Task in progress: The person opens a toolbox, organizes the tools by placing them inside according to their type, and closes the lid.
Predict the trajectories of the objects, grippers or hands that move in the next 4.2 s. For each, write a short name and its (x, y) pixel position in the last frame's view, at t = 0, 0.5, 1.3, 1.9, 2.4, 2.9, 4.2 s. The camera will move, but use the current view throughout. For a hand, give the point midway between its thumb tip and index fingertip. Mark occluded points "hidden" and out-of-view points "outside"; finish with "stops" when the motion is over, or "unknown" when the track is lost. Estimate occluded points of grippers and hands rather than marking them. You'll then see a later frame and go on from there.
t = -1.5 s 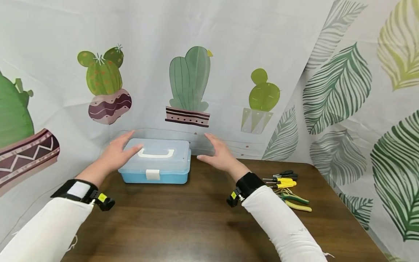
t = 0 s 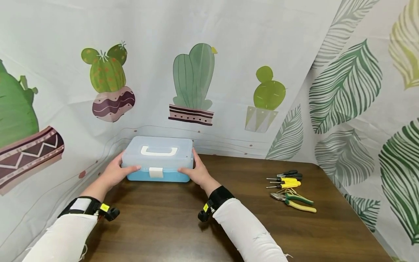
blue toolbox with translucent lid: (158, 159) (160, 160) (171, 166) (183, 172) (193, 178) (203, 183) (209, 185)
left hand: (133, 156) (134, 157) (143, 162) (154, 169) (163, 174) (173, 180) (177, 182)
right hand: (183, 157) (185, 157) (196, 163) (210, 170) (221, 178) (230, 185) (239, 179)

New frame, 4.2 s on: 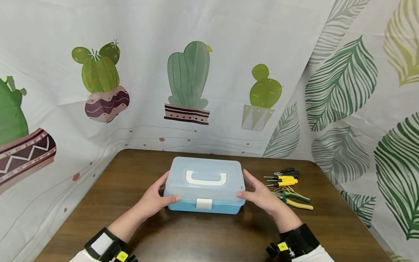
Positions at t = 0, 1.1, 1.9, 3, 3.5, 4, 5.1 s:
right hand: (236, 179) (209, 211) (204, 206) stops

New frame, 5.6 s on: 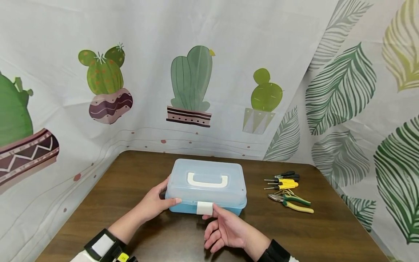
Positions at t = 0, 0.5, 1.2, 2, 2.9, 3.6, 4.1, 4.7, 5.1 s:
right hand: (205, 211) (205, 209) (203, 218) (205, 230) (207, 228) (207, 228) (207, 230) (211, 235) (228, 201)

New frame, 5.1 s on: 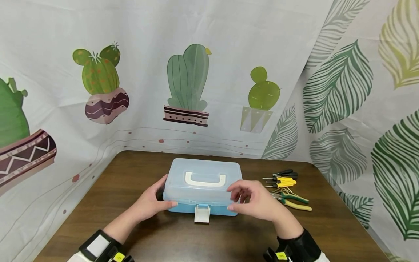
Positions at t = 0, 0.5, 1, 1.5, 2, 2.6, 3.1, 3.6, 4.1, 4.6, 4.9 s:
right hand: (225, 200) (228, 188) (229, 187) (229, 186) (230, 185) (232, 177) (234, 170) (234, 161) (236, 151) (232, 143) (234, 142)

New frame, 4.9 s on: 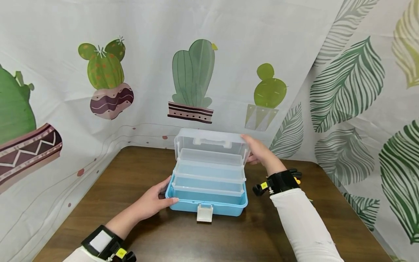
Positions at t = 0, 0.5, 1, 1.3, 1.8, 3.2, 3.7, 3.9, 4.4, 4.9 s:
left hand: (172, 186) (173, 187) (172, 187) (172, 187) (172, 188) (171, 194) stops
right hand: (238, 140) (241, 137) (245, 140) (247, 142) (242, 141) (236, 154) (235, 161) stops

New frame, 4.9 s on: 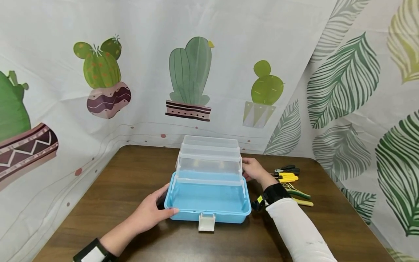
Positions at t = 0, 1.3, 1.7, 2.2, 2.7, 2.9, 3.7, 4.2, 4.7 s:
dark green-handled screwdriver: (287, 167) (287, 167) (287, 167) (287, 167) (287, 167) (287, 167) (275, 165) (276, 162) (279, 154)
left hand: (172, 194) (177, 164) stops
right hand: (235, 161) (255, 158) (270, 154) (279, 164) (279, 167) (279, 168) (280, 168) (281, 168) (280, 158)

